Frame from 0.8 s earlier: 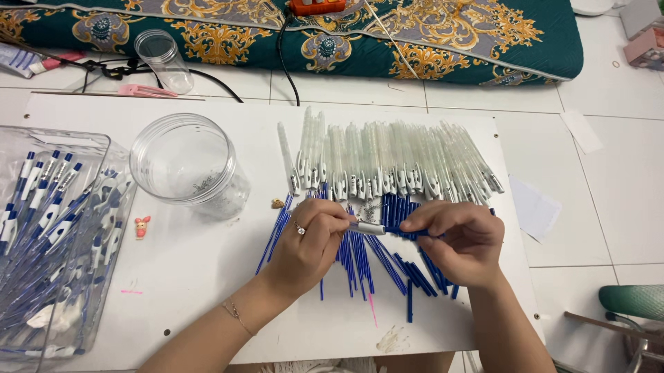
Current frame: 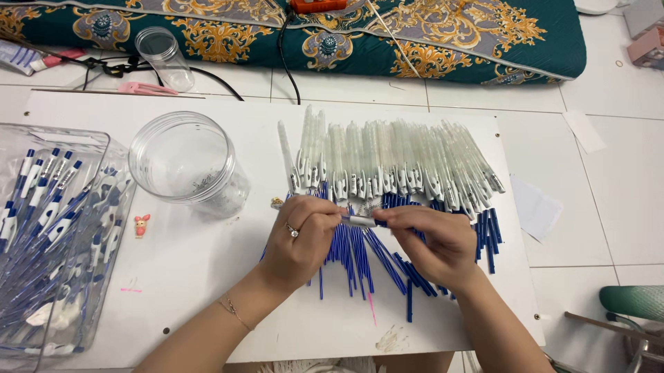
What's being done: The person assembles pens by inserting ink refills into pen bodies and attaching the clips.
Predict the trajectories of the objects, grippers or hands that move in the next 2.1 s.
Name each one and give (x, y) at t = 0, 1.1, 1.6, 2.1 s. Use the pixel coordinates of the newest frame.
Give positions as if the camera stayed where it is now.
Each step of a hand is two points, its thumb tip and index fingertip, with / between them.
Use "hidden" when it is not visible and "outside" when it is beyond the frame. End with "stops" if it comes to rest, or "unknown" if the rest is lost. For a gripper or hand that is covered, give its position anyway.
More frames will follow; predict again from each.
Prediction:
clear pen with white clip and blue end: (356, 220) (358, 218) (110, 264) hidden
left hand: (342, 209)/(337, 223) (343, 212)/(344, 219) (107, 236)/(107, 211) (45, 256)/(43, 245)
right hand: (399, 230)/(389, 225) (385, 217)/(371, 199) (376, 223)/(363, 215) (375, 225)/(371, 223)

